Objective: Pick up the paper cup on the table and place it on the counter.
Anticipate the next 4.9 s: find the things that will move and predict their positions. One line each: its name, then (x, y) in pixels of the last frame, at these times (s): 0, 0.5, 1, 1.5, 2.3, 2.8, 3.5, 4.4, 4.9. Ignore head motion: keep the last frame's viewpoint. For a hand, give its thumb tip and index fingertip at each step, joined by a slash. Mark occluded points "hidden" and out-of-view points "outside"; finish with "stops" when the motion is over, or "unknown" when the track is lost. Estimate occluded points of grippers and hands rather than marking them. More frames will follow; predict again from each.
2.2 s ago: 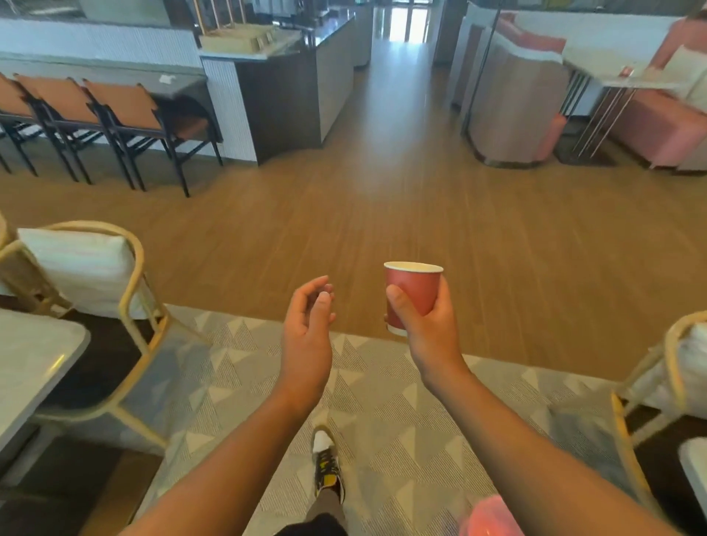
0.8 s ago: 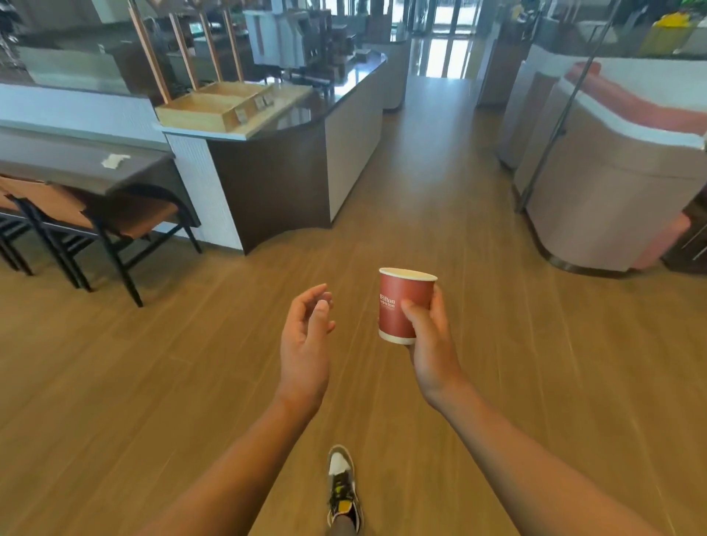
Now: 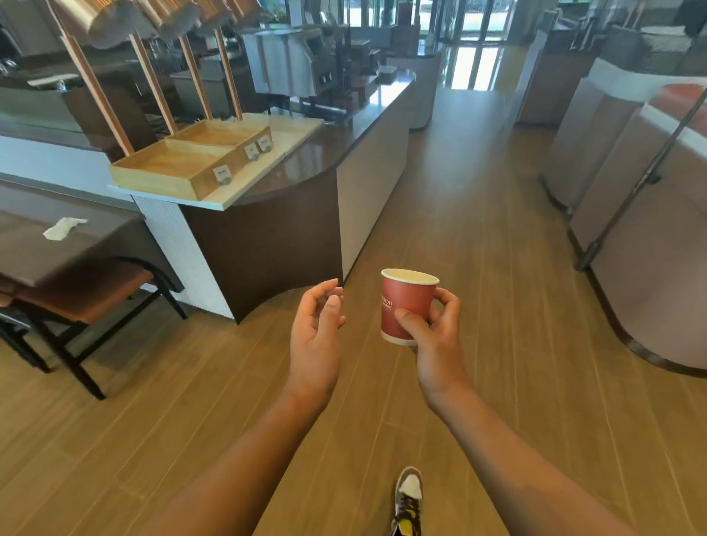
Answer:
red paper cup: (408, 306) (393, 165) (360, 111) (380, 100) (390, 73) (370, 66) (374, 65) (360, 87) (362, 85)
left hand: (332, 292)/(336, 276) (348, 163)/(350, 155) (334, 121)/(336, 115) (358, 96)/(359, 95) (373, 74)/(374, 72) (360, 69)/(358, 68) (365, 72)/(363, 69) (362, 72)/(360, 71) (362, 66)/(358, 69)
right hand: (398, 311)/(425, 285) (387, 169)/(403, 158) (354, 111)/(367, 109) (376, 101)/(387, 97) (388, 73)/(394, 71) (369, 69)/(372, 65) (375, 70)/(374, 66) (360, 89)/(356, 84) (361, 73)/(358, 72)

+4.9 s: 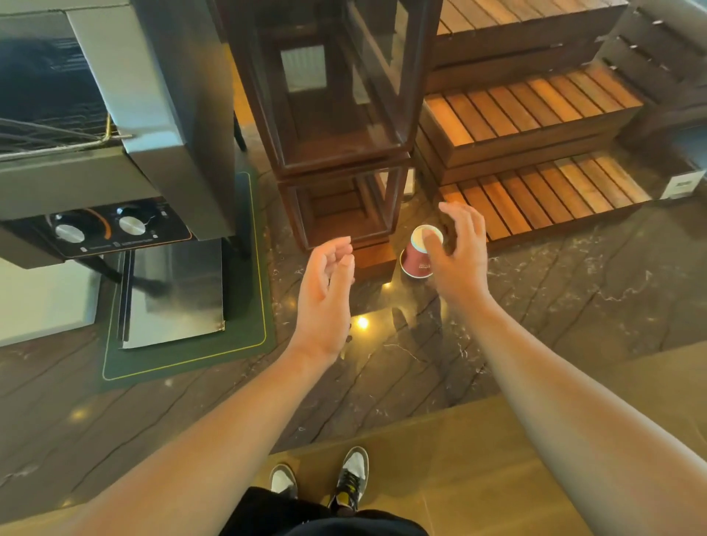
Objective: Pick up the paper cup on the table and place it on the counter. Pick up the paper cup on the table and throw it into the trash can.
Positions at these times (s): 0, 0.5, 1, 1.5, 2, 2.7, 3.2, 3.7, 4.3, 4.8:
left hand: (349, 253)/(350, 237) (266, 270)/(277, 232) (9, 411)/(29, 349) unknown
right hand: (427, 230)/(437, 208) (411, 236)/(400, 213) (108, 328)/(120, 287) outside unknown

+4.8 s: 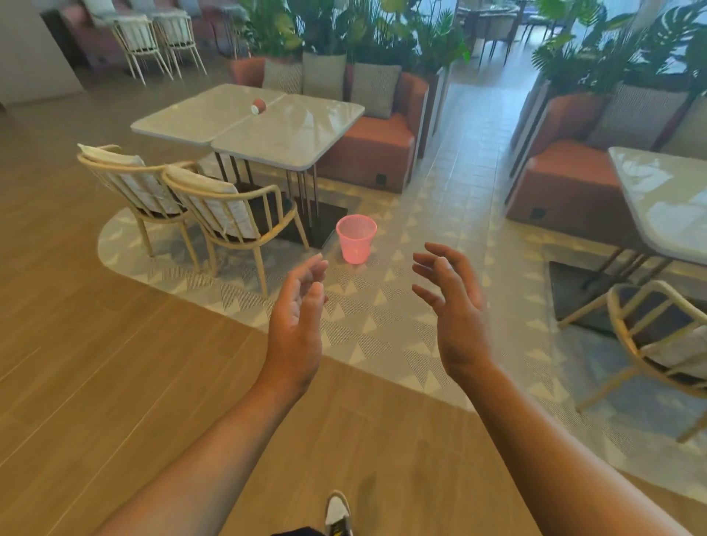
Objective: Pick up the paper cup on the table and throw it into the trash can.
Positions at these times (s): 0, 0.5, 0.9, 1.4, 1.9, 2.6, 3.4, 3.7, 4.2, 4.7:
red paper cup: (258, 107) (258, 107) (258, 107) (258, 107) (258, 107) (258, 107) (258, 107) (258, 107) (260, 104) (263, 90)
left hand: (318, 282)/(324, 255) (335, 154)/(336, 148) (343, 95)/(343, 89) (352, 59)/(350, 58) (354, 41)/(353, 39) (353, 33)/(350, 31) (287, 55)/(280, 49) (276, 76)/(264, 69) (264, 107)/(251, 98) (268, 92)/(256, 92)
right hand: (440, 258)/(423, 246) (404, 141)/(394, 143) (397, 78)/(388, 79) (387, 53)/(381, 56) (386, 32)/(380, 38) (379, 23)/(373, 26) (304, 41)/(299, 42) (285, 55)/(280, 57) (281, 75)/(277, 74) (280, 72)/(276, 73)

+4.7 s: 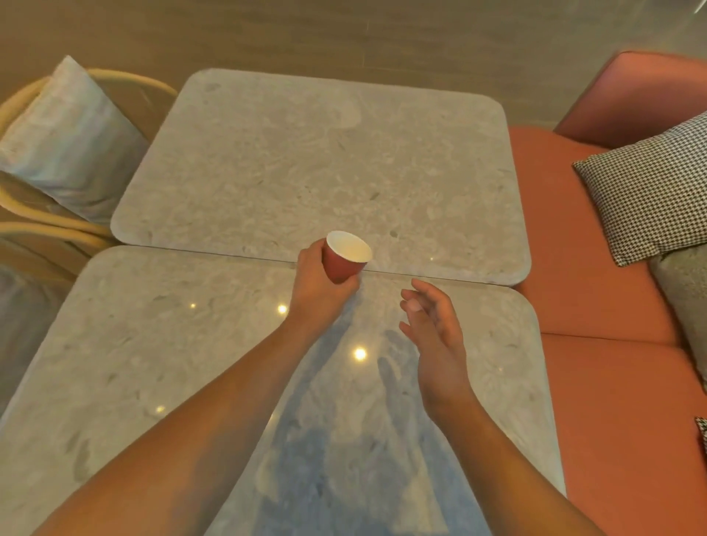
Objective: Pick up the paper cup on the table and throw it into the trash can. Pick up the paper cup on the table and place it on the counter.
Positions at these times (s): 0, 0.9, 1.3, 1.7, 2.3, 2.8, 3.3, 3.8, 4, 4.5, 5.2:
red paper cup: (345, 257) hidden hidden hidden outside outside outside outside stops

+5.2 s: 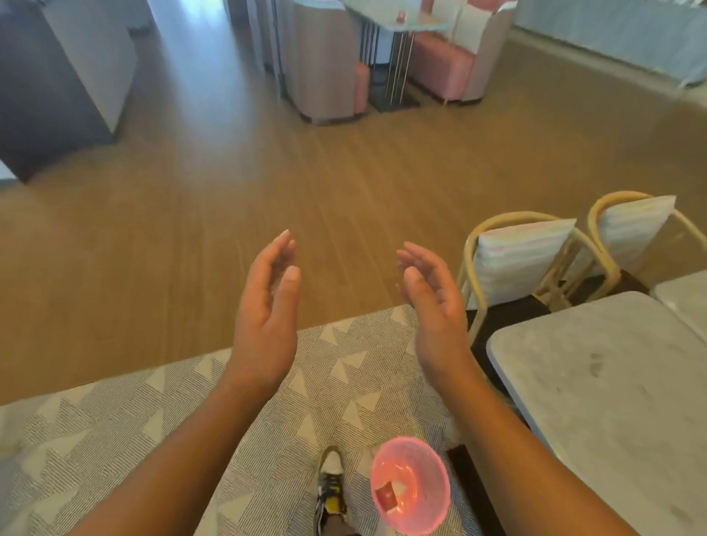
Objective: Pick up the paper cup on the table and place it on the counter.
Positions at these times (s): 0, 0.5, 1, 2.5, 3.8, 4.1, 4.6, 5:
left hand: (291, 268)/(289, 232) (292, 44)/(294, 27) outside outside outside outside outside outside
right hand: (410, 269)/(400, 244) (386, 51)/(383, 48) outside outside outside outside outside outside

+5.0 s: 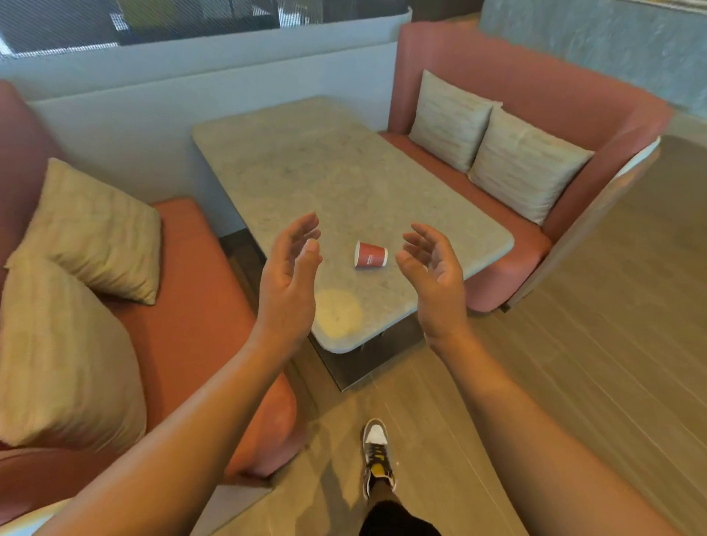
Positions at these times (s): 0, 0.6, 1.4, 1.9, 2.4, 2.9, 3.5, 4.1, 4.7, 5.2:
red paper cup: (370, 255) (370, 255) (364, 250) (440, 261) outside hidden hidden hidden hidden hidden
left hand: (312, 236)/(312, 212) (337, 191)/(337, 180) (338, 201)/(335, 195) (396, 221)/(399, 212) (678, 415)/(683, 388) unknown
right hand: (396, 249)/(410, 223) (367, 240)/(376, 218) (363, 259)/(369, 242) (422, 255)/(450, 249) outside unknown

